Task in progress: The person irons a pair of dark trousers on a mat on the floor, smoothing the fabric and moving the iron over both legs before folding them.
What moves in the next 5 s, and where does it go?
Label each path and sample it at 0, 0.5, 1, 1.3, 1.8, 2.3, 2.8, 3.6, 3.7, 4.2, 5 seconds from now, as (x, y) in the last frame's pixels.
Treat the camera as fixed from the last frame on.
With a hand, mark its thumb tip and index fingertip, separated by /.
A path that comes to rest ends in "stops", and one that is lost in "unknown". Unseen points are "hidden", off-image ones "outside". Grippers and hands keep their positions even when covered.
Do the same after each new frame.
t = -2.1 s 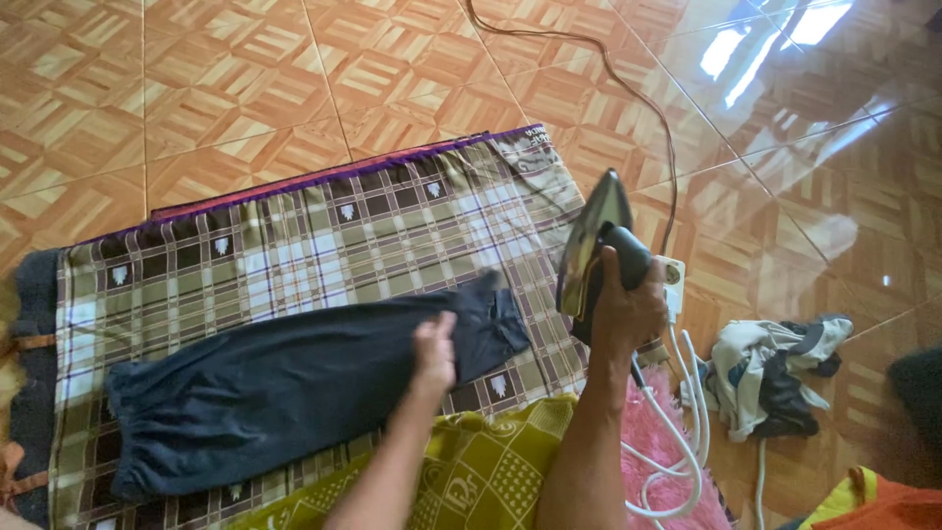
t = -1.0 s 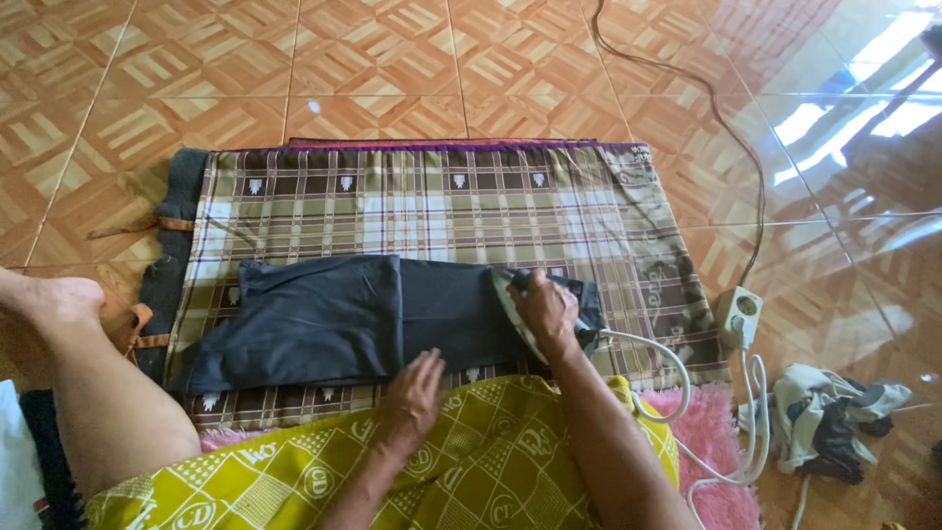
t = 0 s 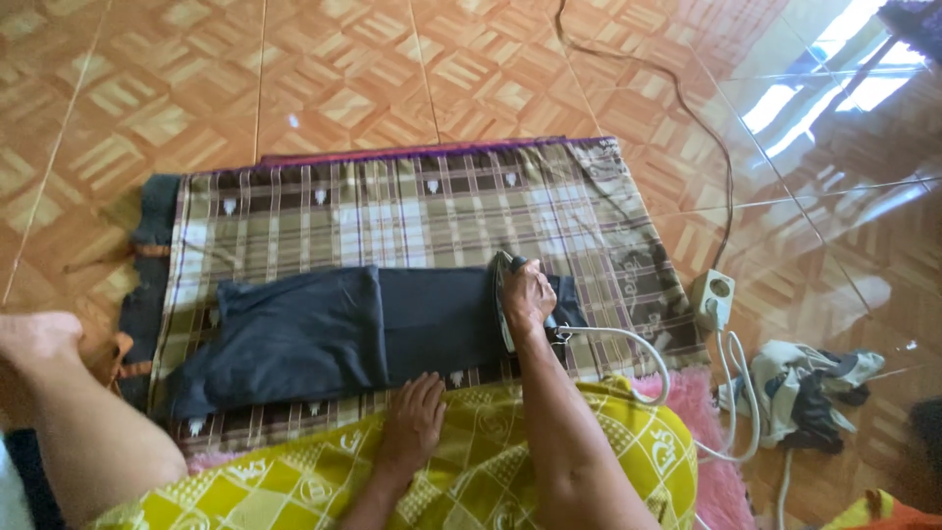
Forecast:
electric iron with white cord: (514, 299) (526, 297) (535, 288) (574, 292) (571, 304) (561, 311) (559, 306) (559, 307) (559, 307) (559, 307) (558, 296)
left hand: (443, 407)/(441, 381) (443, 402)/(443, 380) (443, 401)/(442, 378) (442, 400)/(443, 379) (433, 309)/(433, 298) (490, 261)/(489, 268) (516, 272)/(514, 276) (525, 280)/(523, 279) (525, 278)/(525, 277) (521, 274)/(526, 272) (515, 237)/(519, 233)
right hand: (502, 258)/(526, 274) (535, 276)/(539, 276) (545, 268)/(547, 262) (559, 271)/(584, 268) (550, 310)/(570, 300) (538, 316)/(558, 305) (540, 313)/(557, 303) (537, 313)/(557, 304) (537, 312)/(557, 304) (539, 312)/(558, 304) (537, 289)/(556, 288)

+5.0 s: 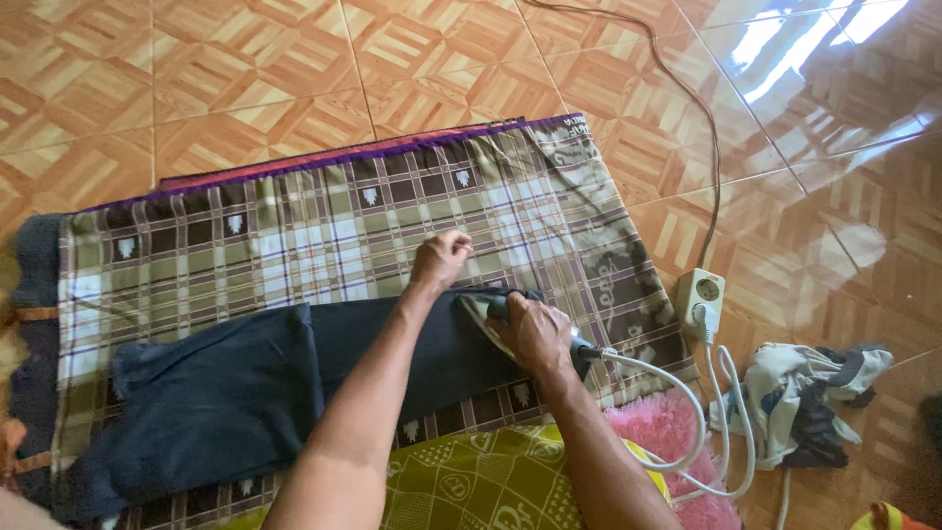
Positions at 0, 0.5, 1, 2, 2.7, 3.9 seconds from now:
electric iron with white cord: (515, 327) (474, 352) (451, 316) (376, 377) (394, 353) (313, 352)
dark trousers: (311, 377) (311, 377) (311, 377) (300, 384) (303, 378) (287, 391)
left hand: (466, 252)/(472, 245) (343, 418)/(341, 403) (322, 423)/(312, 403) (282, 415)/(285, 417) (330, 387)/(293, 365) (250, 399)/(244, 405)
right hand: (491, 322)/(514, 317) (449, 346)/(469, 349) (416, 311)/(441, 294) (340, 389)/(366, 363) (359, 354)/(389, 336) (275, 372)/(310, 341)

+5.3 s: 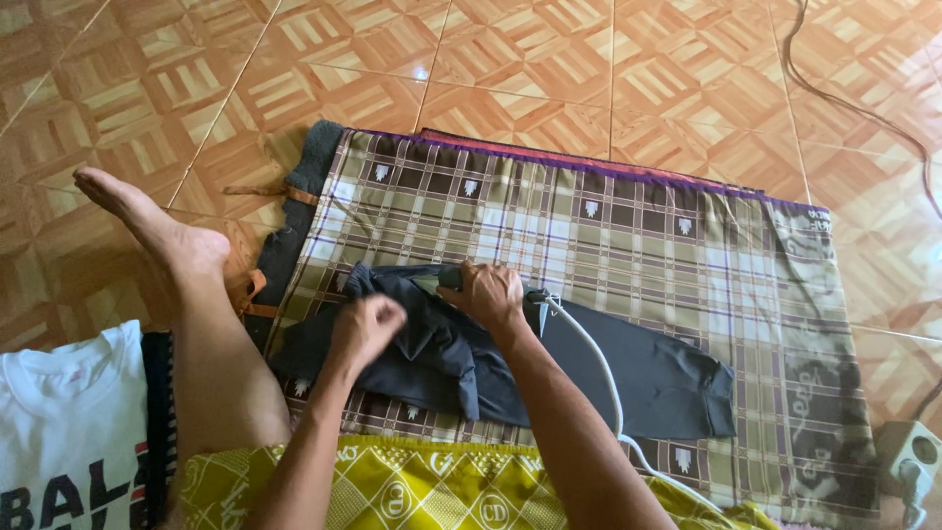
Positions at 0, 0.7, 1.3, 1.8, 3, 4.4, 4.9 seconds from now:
electric iron with white cord: (474, 293) (502, 306) (458, 283) (452, 281) (595, 394) (568, 400) (549, 393)
dark trousers: (478, 353) (482, 350) (479, 351) (475, 348) (503, 344) stops
left hand: (404, 319)/(401, 320) (370, 275)/(366, 274) (365, 253)/(361, 261) (355, 290)/(350, 281) (428, 326)/(428, 318) (436, 397)/(434, 402) (432, 402)/(430, 410)
right hand: (435, 295)/(470, 282) (464, 303)/(500, 295) (419, 285)/(456, 277) (409, 272)/(447, 271) (568, 394)/(599, 384) (534, 394)/(568, 383) (516, 391)/(546, 378)

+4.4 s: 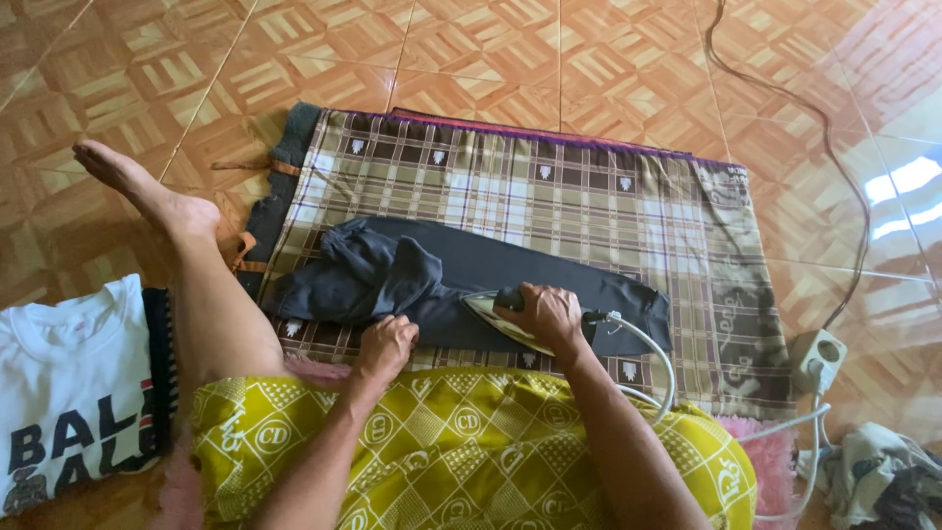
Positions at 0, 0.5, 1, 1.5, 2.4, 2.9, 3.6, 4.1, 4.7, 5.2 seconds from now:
electric iron with white cord: (524, 317) (509, 314) (479, 312) (486, 316) (442, 313) (443, 314) (445, 315) (441, 315) (441, 315) (429, 318)
left hand: (413, 337)/(412, 342) (410, 341)/(409, 350) (388, 334)/(382, 316) (374, 271)/(371, 269) (306, 325)/(286, 298) (292, 306)/(289, 304) (305, 242)/(296, 217) (332, 303)/(326, 286) (326, 279)/(325, 278) (319, 288)/(315, 288)
right hand: (495, 311)/(525, 305) (480, 314)/(507, 304) (445, 318)/(477, 304) (459, 320)/(484, 308) (408, 317)/(441, 305) (412, 317)/(442, 306) (415, 313)/(443, 302) (409, 317)/(441, 304) (411, 316)/(442, 306) (397, 323)/(427, 309)

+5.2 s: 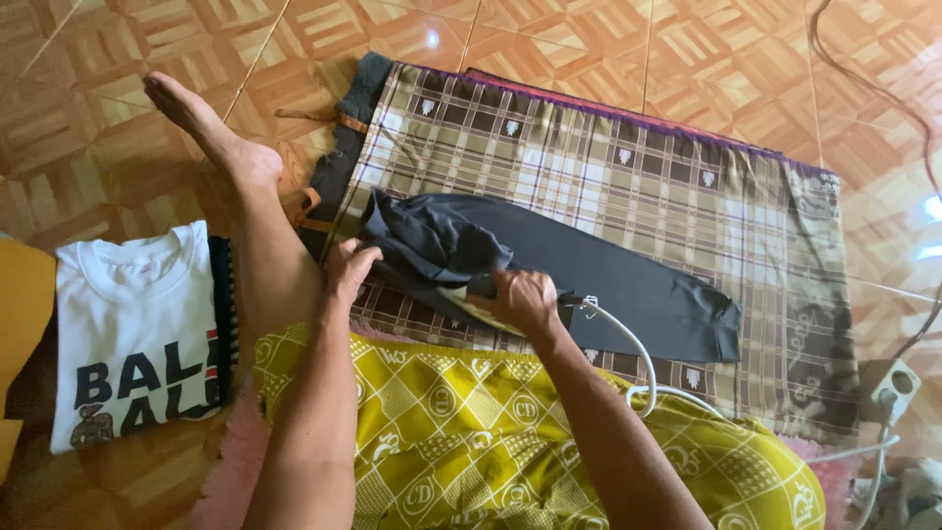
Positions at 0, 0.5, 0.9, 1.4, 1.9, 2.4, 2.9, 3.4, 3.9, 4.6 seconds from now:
electric iron with white cord: (500, 302) (490, 304) (486, 306) (467, 308) (451, 300) (452, 301) (602, 331) (603, 323) (711, 320) (825, 334)
left hand: (381, 255)/(374, 253) (403, 279)/(389, 279) (401, 289)/(400, 293) (383, 306)/(390, 312) (359, 287)/(360, 281) (361, 282)/(354, 276) (404, 288)/(392, 289) (392, 293)/(383, 294) (387, 294)/(375, 295) (383, 293)/(383, 300)
right hand: (468, 303)/(497, 292) (454, 305)/(487, 294) (453, 312)/(482, 298) (432, 308)/(462, 294) (414, 302)/(446, 292) (414, 307)/(445, 295) (569, 333)/(598, 333) (586, 314)/(614, 311) (716, 289)/(736, 304) (868, 332)/(876, 335)

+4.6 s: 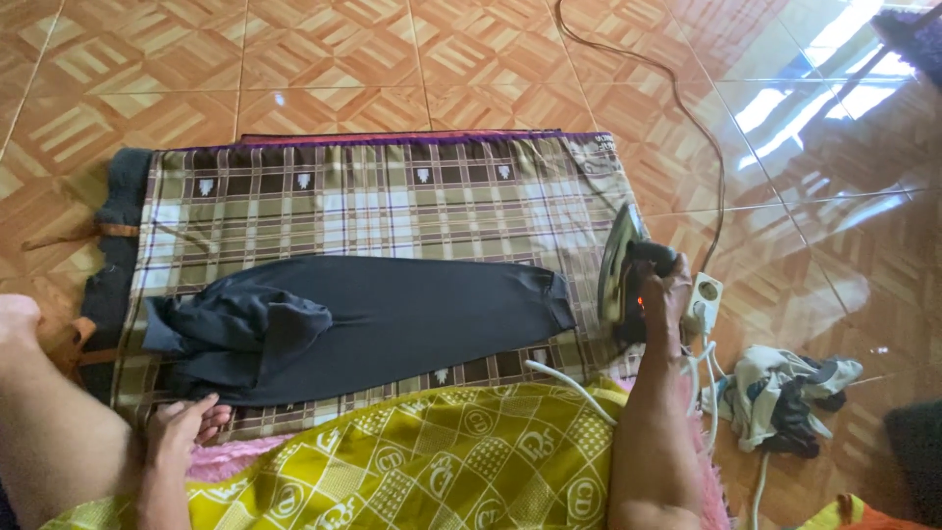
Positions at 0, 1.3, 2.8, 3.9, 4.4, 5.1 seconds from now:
electric iron with white cord: (630, 275) (659, 268) stops
dark trousers: (358, 324) (358, 324) (358, 324) (375, 314) (353, 325) (381, 315)
left hand: (219, 395)/(222, 403) (216, 393)/(216, 399) (230, 395)/(226, 392) (186, 336)/(151, 339) (344, 289)/(338, 247) (288, 299)/(272, 294)
right hand: (647, 265)/(657, 265) (672, 291)/(697, 286) (722, 337)/(739, 332) (427, 344)/(430, 342) (458, 270)/(421, 283) (392, 301)/(403, 291)

